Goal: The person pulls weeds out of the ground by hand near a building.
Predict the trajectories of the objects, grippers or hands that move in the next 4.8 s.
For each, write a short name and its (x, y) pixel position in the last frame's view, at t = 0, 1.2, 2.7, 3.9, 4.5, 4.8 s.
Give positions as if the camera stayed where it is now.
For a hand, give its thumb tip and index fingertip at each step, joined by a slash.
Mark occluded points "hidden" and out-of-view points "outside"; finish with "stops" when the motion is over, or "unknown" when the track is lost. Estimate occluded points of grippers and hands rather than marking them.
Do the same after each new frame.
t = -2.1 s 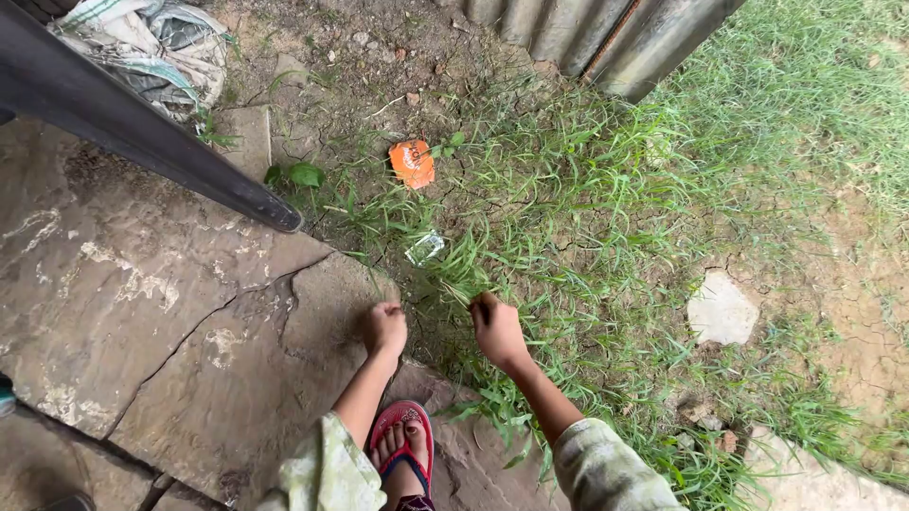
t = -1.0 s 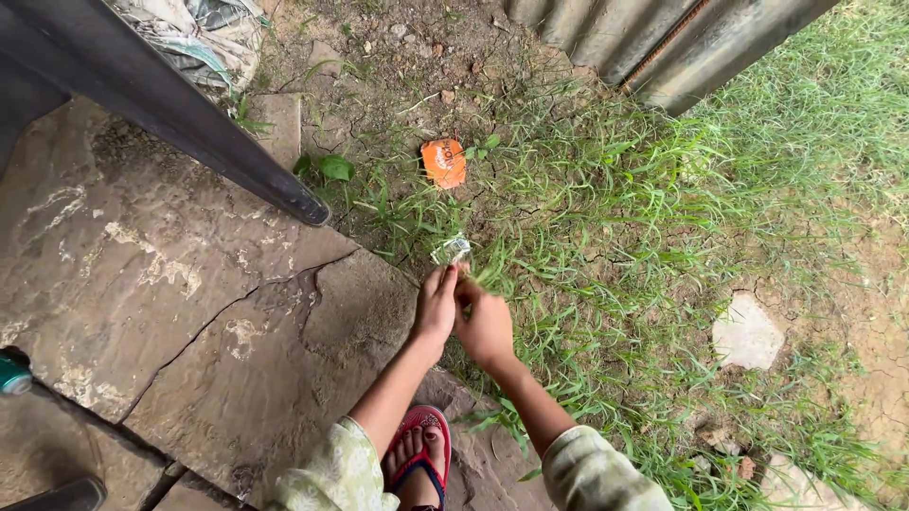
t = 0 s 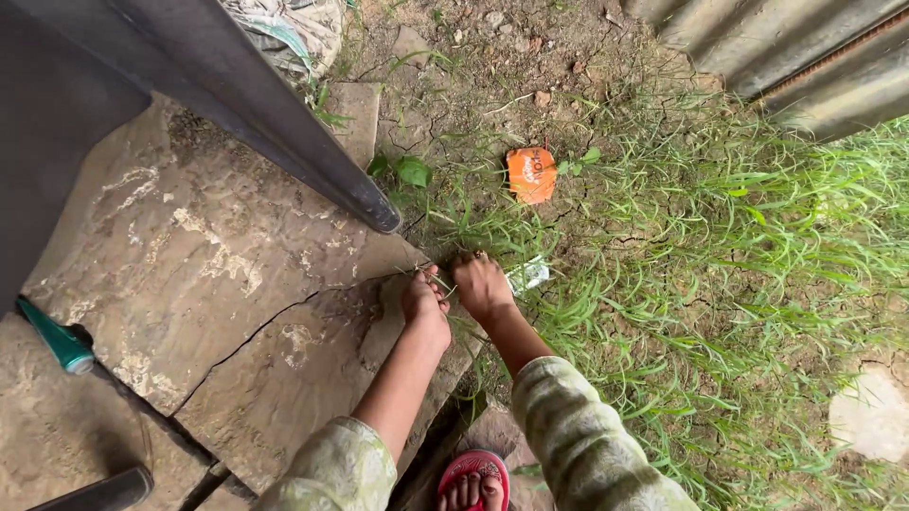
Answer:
bunch of grass and leafy weeds: (438, 288) (407, 290) (429, 313) (440, 318) (451, 336) (434, 313)
left hand: (421, 274)/(431, 270) (368, 269)/(379, 265) (399, 285)/(414, 284) (407, 281)/(426, 287) (419, 276)/(434, 284) (398, 283)/(413, 287)
right hand: (464, 279)/(468, 283) (446, 254)/(441, 241) (459, 260)/(454, 245) (451, 267)/(471, 275) (427, 292)/(414, 282) (442, 241)/(445, 244)

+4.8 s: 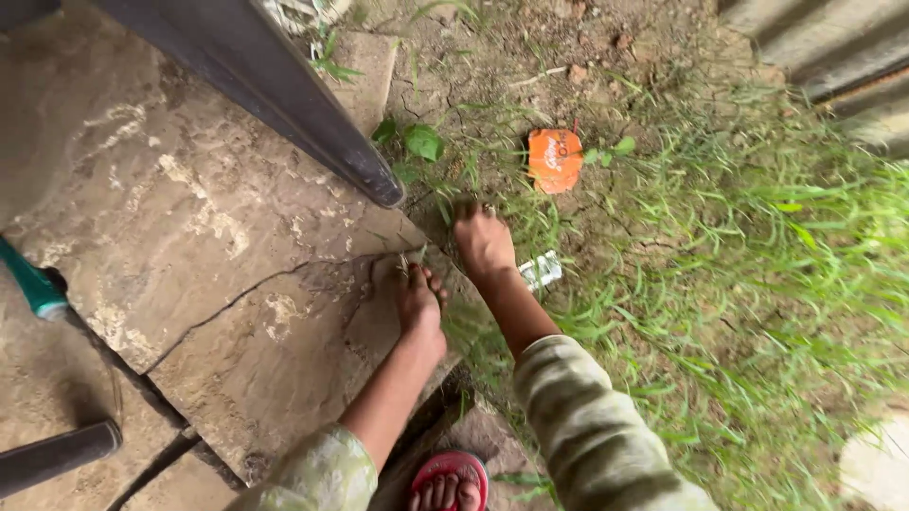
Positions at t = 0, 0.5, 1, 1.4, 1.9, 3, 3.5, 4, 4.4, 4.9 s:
bunch of grass and leafy weeds: (452, 305) (447, 305) (446, 313) (430, 306) (442, 315) (429, 300) (427, 295) (433, 296) (428, 281) (428, 287)
left hand: (415, 268)/(431, 275) (417, 246)/(431, 255) (394, 255)/(415, 260) (384, 255)/(410, 254) (394, 255)/(411, 250) (404, 251)/(427, 255) (402, 263)/(419, 258) (395, 267)/(406, 260) (388, 252)/(398, 238) (382, 256)/(393, 249)
right hand: (467, 225)/(469, 228) (455, 233)/(454, 232) (418, 197)/(413, 181) (440, 215)/(444, 219) (425, 274)/(421, 270) (428, 268)/(416, 254) (432, 229)/(424, 211) (426, 176)/(411, 155) (409, 211)/(407, 205) (398, 145)/(385, 115)

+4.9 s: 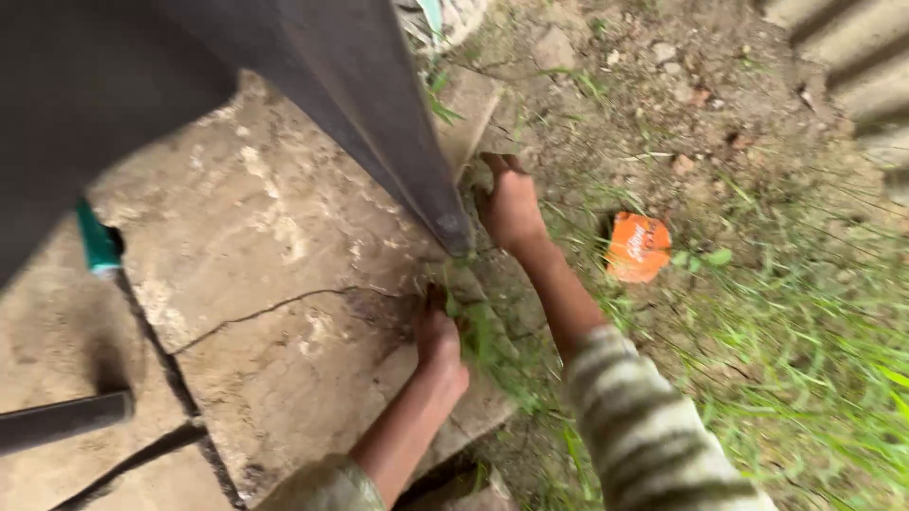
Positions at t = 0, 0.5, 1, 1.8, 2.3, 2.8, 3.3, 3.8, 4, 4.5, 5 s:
bunch of grass and leafy weeds: (483, 338) (471, 349) (507, 363) outside hidden outside outside outside outside hidden hidden
left hand: (439, 291)/(450, 285) (423, 301)/(441, 303) (464, 296)/(480, 312) outside unknown
right hand: (485, 185)/(481, 152) (471, 163)/(472, 190) (527, 275)/(522, 275) outside unknown

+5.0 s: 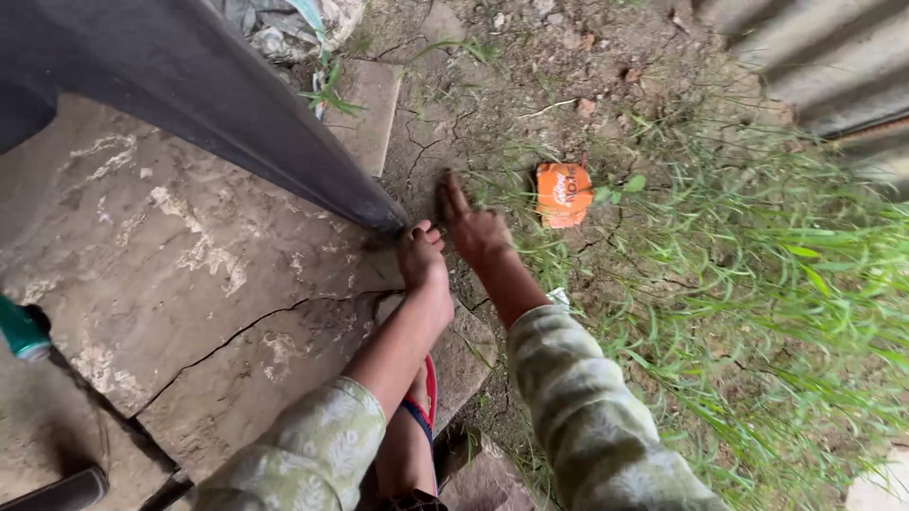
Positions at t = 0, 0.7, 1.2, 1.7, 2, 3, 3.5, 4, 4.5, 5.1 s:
bunch of thin grass weeds: (476, 185) (480, 165) (520, 184) (487, 232) (467, 237) (475, 242) (482, 241) (482, 243) (490, 247) (496, 242)
orange wrapper: (562, 194) (559, 229) (579, 241) (579, 232) stops
left hand: (420, 232)/(428, 221) (428, 232)/(445, 221) (476, 226)/(491, 217) (470, 223)/(487, 222) (455, 225)/(460, 229) (457, 230)/(470, 226) (463, 221)/(478, 221) (461, 225)/(481, 228) (460, 231)/(478, 235) (477, 212)/(502, 213)
right hand: (459, 224)/(444, 181) (465, 205)/(468, 198) (507, 207)/(501, 212) (510, 193)/(459, 224) (482, 176)/(483, 165) (496, 181)/(481, 142) (508, 185)/(508, 179) (490, 245)/(476, 219) (524, 196)/(525, 192) (504, 230)/(496, 218)

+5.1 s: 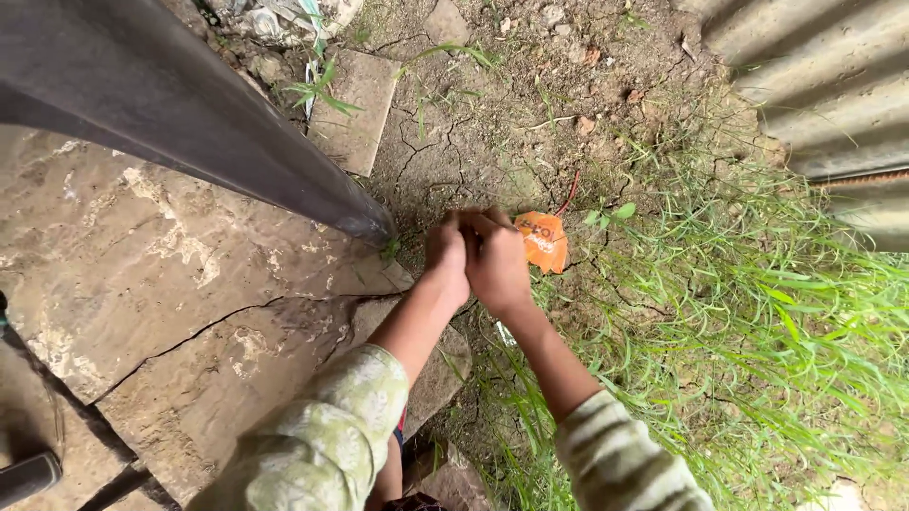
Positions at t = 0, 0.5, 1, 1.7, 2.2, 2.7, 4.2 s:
bunch of thin grass weeds: (466, 244) (471, 238) (457, 220) (468, 234) (463, 243) (460, 286) (452, 276)
left hand: (449, 210)/(475, 215) (440, 210)/(459, 220) (444, 209)/(466, 204) (425, 197)/(439, 202) (431, 210)/(438, 213) (447, 262)/(467, 264) (425, 224)/(436, 232)
right hand: (476, 233)/(469, 220) (509, 169)/(515, 171) (496, 198)/(495, 195) (495, 265)/(498, 230) (501, 253)/(505, 227) (480, 294)/(473, 281) (481, 287)/(479, 265)

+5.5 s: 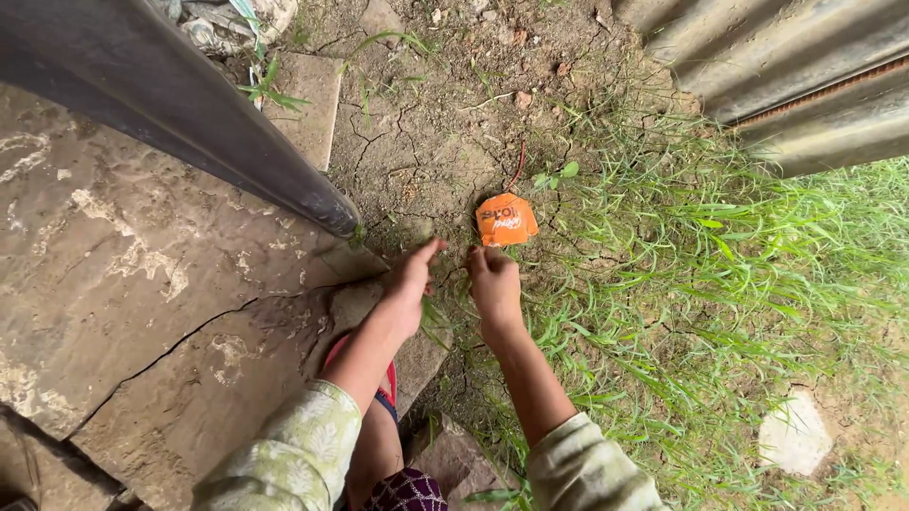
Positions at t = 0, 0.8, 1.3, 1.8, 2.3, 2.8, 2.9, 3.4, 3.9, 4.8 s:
bunch of thin grass weeds: (430, 301) (398, 296) (380, 290) (382, 292) (394, 297) (401, 283) (401, 292) (430, 294) (409, 292) (412, 299)
left hand: (434, 243)/(448, 253) (360, 240)/(383, 261) (341, 248)/(372, 265) (345, 249)/(374, 263) (376, 251)/(398, 264) (375, 231)/(393, 244) (377, 235)/(392, 249) (449, 279)/(452, 284) (378, 242)/(395, 255) (398, 248)/(409, 263)
right hand: (471, 252)/(464, 264) (461, 275)/(454, 271) (444, 284)/(435, 272) (436, 279)/(435, 266) (441, 280)/(442, 273) (435, 294)/(433, 273) (432, 320)/(435, 297) (451, 287)/(458, 275) (473, 314)/(464, 285) (476, 307)/(469, 286)

